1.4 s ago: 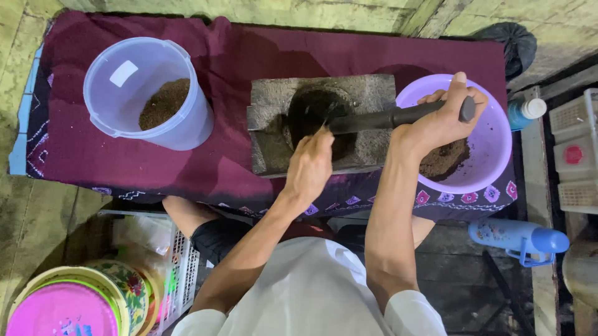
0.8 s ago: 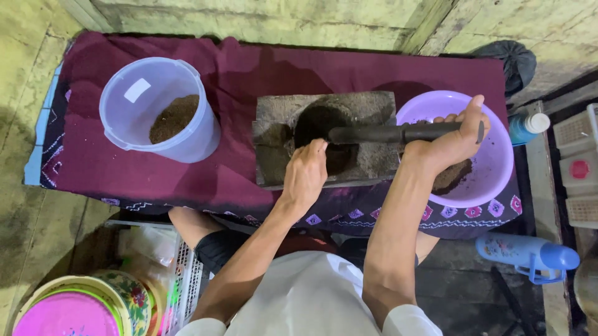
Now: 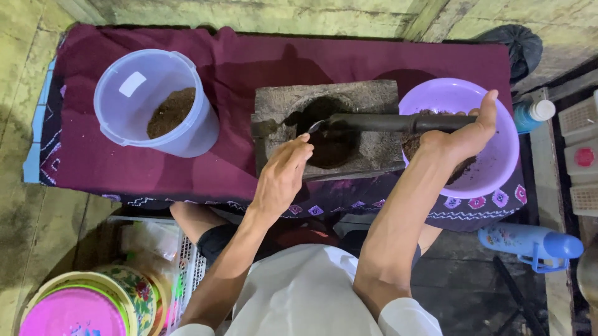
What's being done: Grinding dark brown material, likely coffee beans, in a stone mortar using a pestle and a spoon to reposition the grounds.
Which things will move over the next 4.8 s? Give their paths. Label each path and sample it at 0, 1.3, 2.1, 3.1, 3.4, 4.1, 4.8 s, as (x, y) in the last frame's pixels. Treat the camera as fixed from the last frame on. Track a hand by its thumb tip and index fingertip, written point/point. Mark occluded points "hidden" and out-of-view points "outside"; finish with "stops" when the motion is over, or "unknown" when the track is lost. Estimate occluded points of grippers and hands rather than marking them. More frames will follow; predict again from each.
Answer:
dark grey pestle: (404, 122) (429, 114) (364, 128) (359, 150) (356, 151) (346, 146) (350, 158)
metal spoon: (311, 132) (306, 116) (305, 109) stops
left hand: (309, 159)/(310, 149) (287, 129)/(294, 114) (294, 99)/(286, 101) (301, 96)/(290, 100) stops
right hand: (499, 97)/(484, 112) (480, 58)/(489, 78) (365, 107)/(374, 127) (359, 145)/(362, 154) (357, 148)/(359, 155) (335, 144)/(341, 154) (344, 160)/(347, 168)

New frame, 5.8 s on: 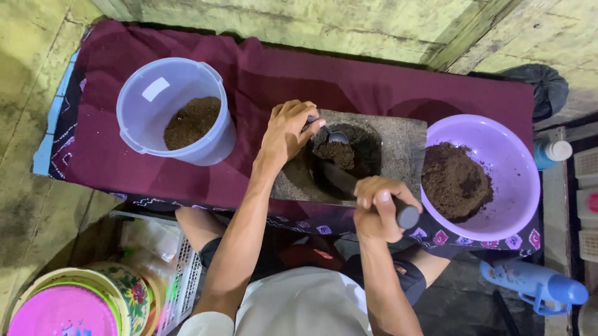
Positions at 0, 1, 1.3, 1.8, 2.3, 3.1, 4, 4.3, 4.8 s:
dark grey pestle: (368, 193) (387, 187) (378, 176) (386, 196) (396, 206) (377, 201) (395, 210) (386, 194) (395, 203)
metal spoon: (326, 130) (330, 129) (330, 131) (328, 132) (329, 131) (324, 145) (334, 148) (336, 151) (328, 147)
left hand: (323, 122)/(315, 122) (324, 120)/(313, 120) (326, 122)/(317, 122) (327, 121)/(316, 123) (327, 119)/(313, 120) (326, 139)/(331, 132) (331, 152)/(337, 151) (340, 151)/(337, 152) (326, 143)/(326, 145)
right hand: (383, 195)/(378, 207) (368, 167)/(372, 194) (359, 154)/(368, 183) (366, 181)/(375, 201) (382, 190)/(387, 217) (362, 187)/(367, 203) (390, 204)/(393, 223) (376, 182)/(380, 201) (389, 191)/(394, 209)

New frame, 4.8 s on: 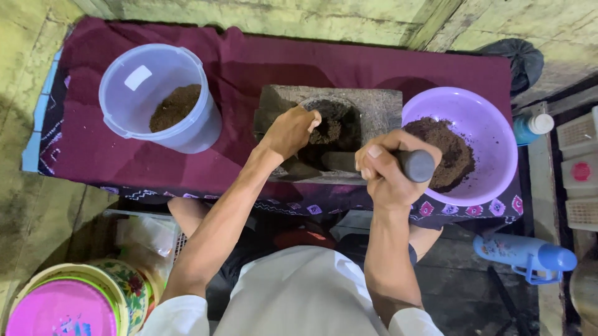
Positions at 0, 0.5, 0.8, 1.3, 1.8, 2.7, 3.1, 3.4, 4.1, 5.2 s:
dark grey pestle: (377, 163) (365, 160) (368, 159) (381, 157) (369, 156) (376, 160) (386, 153) (370, 151) (379, 154) (363, 152)
metal spoon: (316, 124) (315, 126) (321, 119) (317, 126) (341, 117) (322, 115) (315, 121) (316, 116) (311, 117) (309, 80)
left hand: (313, 120)/(314, 122) (313, 126)/(313, 127) (319, 118)/(315, 116) (319, 127)/(315, 131) (329, 119)/(336, 120) (309, 118)/(321, 119) (313, 119)/(308, 126) (312, 116)/(315, 117) (306, 114)/(314, 115) (314, 74)/(319, 63)
right hand: (371, 151)/(377, 170) (354, 146)/(359, 167) (361, 144)/(366, 164) (380, 145)/(383, 165) (353, 146)/(361, 162) (368, 150)/(371, 170) (399, 138)/(404, 161) (369, 138)/(372, 155) (381, 137)/(384, 156) (367, 144)/(369, 152)

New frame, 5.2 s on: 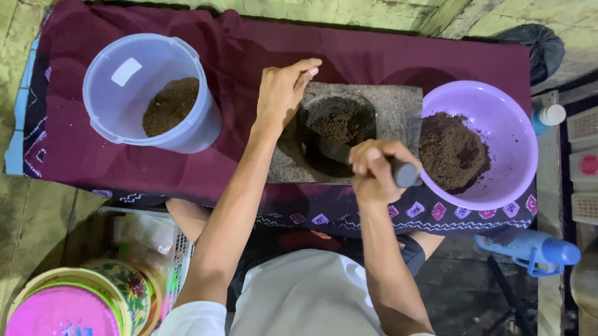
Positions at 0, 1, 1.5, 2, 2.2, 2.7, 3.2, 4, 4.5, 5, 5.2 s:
dark grey pestle: (368, 161) (380, 146) (398, 155) (383, 146) (393, 141) (388, 153) (377, 150) (378, 165) (388, 180) (391, 173) (376, 162)
metal spoon: (306, 78) (300, 76) (297, 86) (297, 88) (298, 91) (298, 93) (299, 88) (299, 87) stops
left hand: (312, 71)/(317, 60) (305, 72)/(307, 68) (304, 80)/(304, 76) (306, 88)/(306, 81) (305, 88)/(306, 81) (306, 89)/(307, 84) (307, 85)/(307, 81) (303, 83)/(308, 81) (304, 84)/(310, 80) (308, 82)/(312, 71) (308, 81)/(311, 73)
right hand: (373, 154)/(374, 162) (365, 134)/(365, 140) (395, 131)/(401, 163) (385, 125)/(389, 157) (396, 113)/(399, 143) (390, 129)/(394, 156) (371, 133)/(377, 157) (384, 156)/(388, 172) (398, 175)/(401, 191) (398, 162)/(402, 176) (378, 156)/(381, 157)

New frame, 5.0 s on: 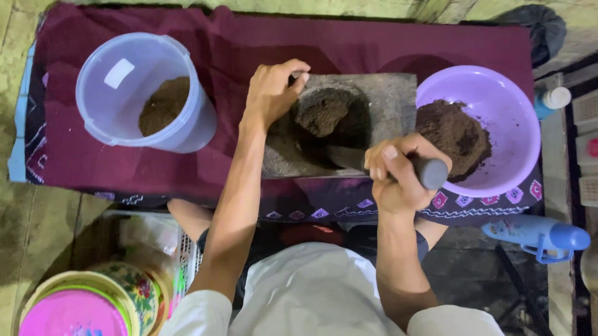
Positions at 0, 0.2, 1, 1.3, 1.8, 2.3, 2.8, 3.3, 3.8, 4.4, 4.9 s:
dark grey pestle: (387, 165) (372, 155) (339, 176) (384, 164) (369, 155) (369, 148) (363, 145) (391, 163) stops
metal spoon: (294, 77) (294, 79) (300, 82) (297, 84) (297, 84) (295, 82) (300, 45) (314, 115) (316, 134) (321, 126) (309, 124)
left hand: (303, 78)/(306, 67) (302, 77)/(305, 69) (303, 80)/(308, 75) (301, 83)/(306, 79) (308, 83)/(307, 75) (302, 82)/(307, 74) (294, 57)/(300, 48) (310, 121)/(313, 123) (313, 134)/(319, 131) (316, 127)/(320, 125) (306, 125)/(304, 127)
right hand: (394, 154)/(398, 168) (374, 149)/(377, 150) (317, 182)/(330, 187) (387, 156)/(393, 166) (359, 147)/(361, 147) (365, 141)/(366, 145) (345, 131)/(352, 150) (390, 146)/(392, 166) (385, 146)/(384, 169) (382, 144)/(382, 171) (381, 142)/(380, 168)

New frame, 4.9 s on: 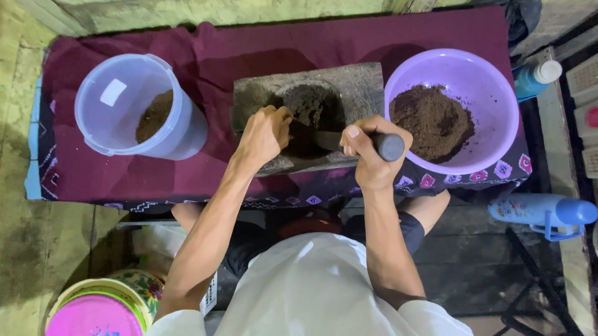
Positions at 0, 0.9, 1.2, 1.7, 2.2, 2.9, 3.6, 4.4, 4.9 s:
dark grey pestle: (359, 144) (381, 147) (407, 144) (408, 143) (415, 143) (413, 144) (413, 142) (411, 141) (407, 144)
metal spoon: (292, 119) (302, 112) (299, 108) (291, 123) (313, 138) (310, 137) (308, 139) (319, 134) (314, 115)
left hand: (288, 120)/(287, 123) (294, 120)/(299, 117) (291, 113)/(296, 104) (284, 127)/(288, 118) (311, 164)/(318, 153) (305, 159)/(312, 153) (297, 146)/(300, 129) (300, 160)/(306, 146) (294, 142)/(296, 138)
right hand: (350, 125)/(352, 151) (418, 132)/(418, 154) (494, 133)/(484, 152) (491, 139)/(483, 153) (498, 141)/(488, 156) (498, 142)/(489, 155) (498, 139)/(489, 153) (494, 138)/(486, 151) (491, 140)/(481, 153)

